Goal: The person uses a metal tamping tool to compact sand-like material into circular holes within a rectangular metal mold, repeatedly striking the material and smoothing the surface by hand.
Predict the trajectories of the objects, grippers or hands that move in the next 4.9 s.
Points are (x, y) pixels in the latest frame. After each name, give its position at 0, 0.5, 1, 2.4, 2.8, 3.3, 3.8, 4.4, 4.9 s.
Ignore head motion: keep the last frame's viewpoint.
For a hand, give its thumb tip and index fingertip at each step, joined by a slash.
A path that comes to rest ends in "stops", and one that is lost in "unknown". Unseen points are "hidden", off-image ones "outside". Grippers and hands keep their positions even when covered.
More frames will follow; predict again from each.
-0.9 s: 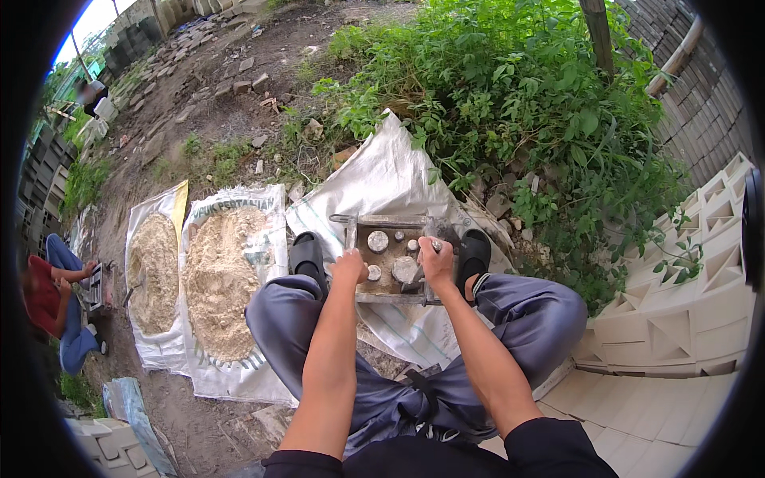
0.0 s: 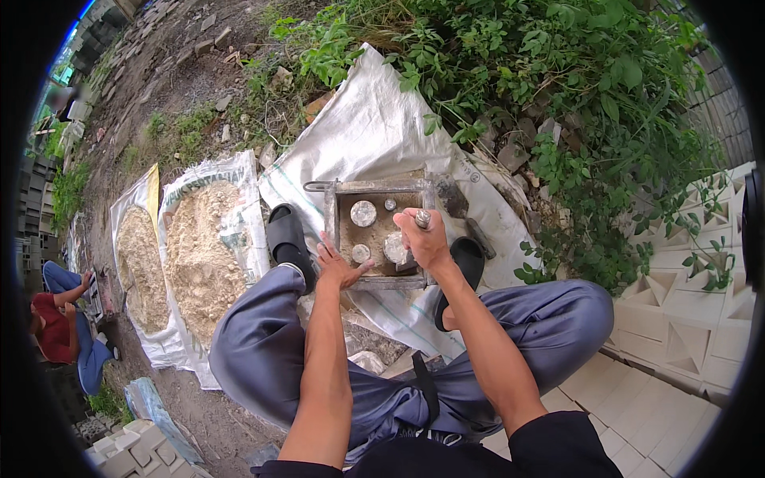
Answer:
metal tamping tool: (420, 223) (413, 261) (413, 244) (397, 258) (414, 263) (433, 256) (430, 256) (399, 268) (388, 295)
left hand: (375, 263)/(321, 236) (375, 278)/(322, 234) (376, 282)/(323, 235) unknown
right hand: (397, 218)/(410, 235) (392, 248)/(400, 259) (392, 234)/(403, 249) (381, 244)/(388, 259) (398, 251)/(404, 261) (414, 239)/(418, 256) (414, 247)/(418, 262) (382, 255)/(392, 271) (371, 273)/(377, 287)

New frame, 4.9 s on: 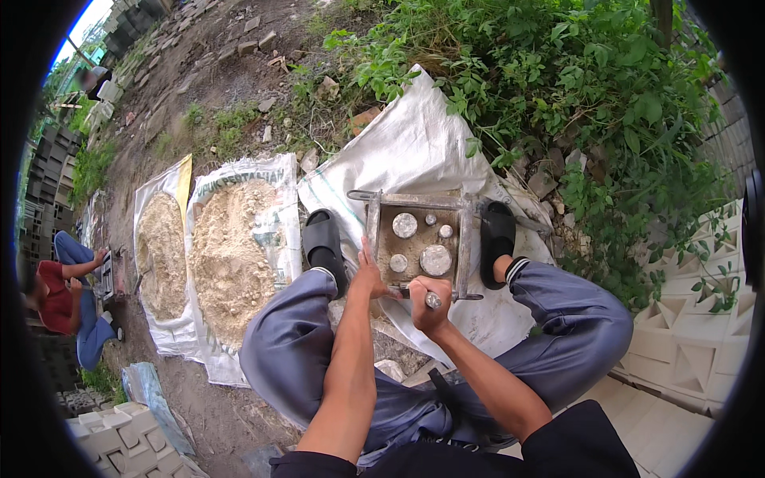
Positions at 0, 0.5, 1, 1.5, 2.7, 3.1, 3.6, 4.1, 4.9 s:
metal tamping tool: (430, 300) (424, 283) (405, 291) (459, 290) (446, 288) (436, 282) (437, 252) (437, 254) (431, 252)
right hand: (417, 277)/(420, 292) (407, 268)/(412, 285) (390, 280)/(395, 294) (444, 274)/(444, 291) (430, 276)/(433, 290) (419, 269)/(424, 285) (418, 240)/(427, 252) (427, 233)/(440, 254) (415, 227)/(436, 247)

